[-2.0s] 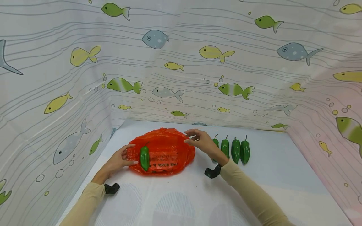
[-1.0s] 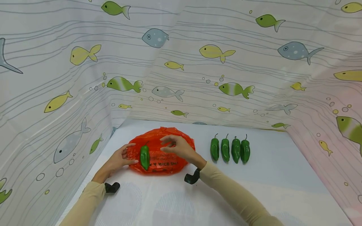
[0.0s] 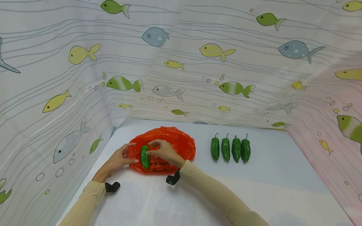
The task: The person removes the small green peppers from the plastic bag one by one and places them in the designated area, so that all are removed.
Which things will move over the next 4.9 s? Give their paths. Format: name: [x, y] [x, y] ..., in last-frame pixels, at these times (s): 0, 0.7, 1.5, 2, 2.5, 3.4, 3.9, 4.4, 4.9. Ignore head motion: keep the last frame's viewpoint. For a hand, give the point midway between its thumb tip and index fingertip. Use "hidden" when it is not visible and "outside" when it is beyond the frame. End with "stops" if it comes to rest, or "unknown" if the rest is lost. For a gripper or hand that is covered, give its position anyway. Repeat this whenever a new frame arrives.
small green pepper: [145, 157] [145, 157] [145, 157] [146, 159] [147, 158] [150, 157] [153, 156] [155, 155] [158, 153]
right hand: [144, 150] [140, 150] [138, 150] [139, 151] [140, 151] [143, 149] [146, 148] [148, 147] [150, 145]

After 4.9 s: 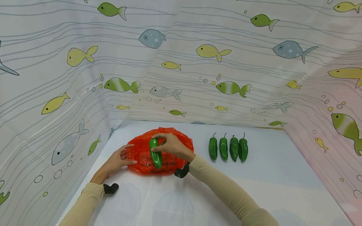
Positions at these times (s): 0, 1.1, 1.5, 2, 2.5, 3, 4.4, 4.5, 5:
small green pepper: [156, 153] [167, 150] [172, 149] [179, 148] [186, 146] [193, 145] [218, 144] [221, 144] [230, 144]
right hand: [148, 145] [159, 142] [164, 141] [171, 139] [179, 137] [188, 136] [215, 134] [217, 134] [227, 134]

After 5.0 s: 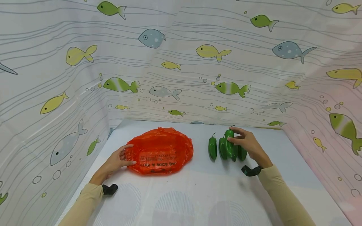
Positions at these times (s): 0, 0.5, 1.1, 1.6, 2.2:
small green pepper: [230, 144] [239, 145] [248, 146] [252, 148] [253, 150]
right hand: [227, 134] [237, 136] [247, 137] [251, 140] [250, 143]

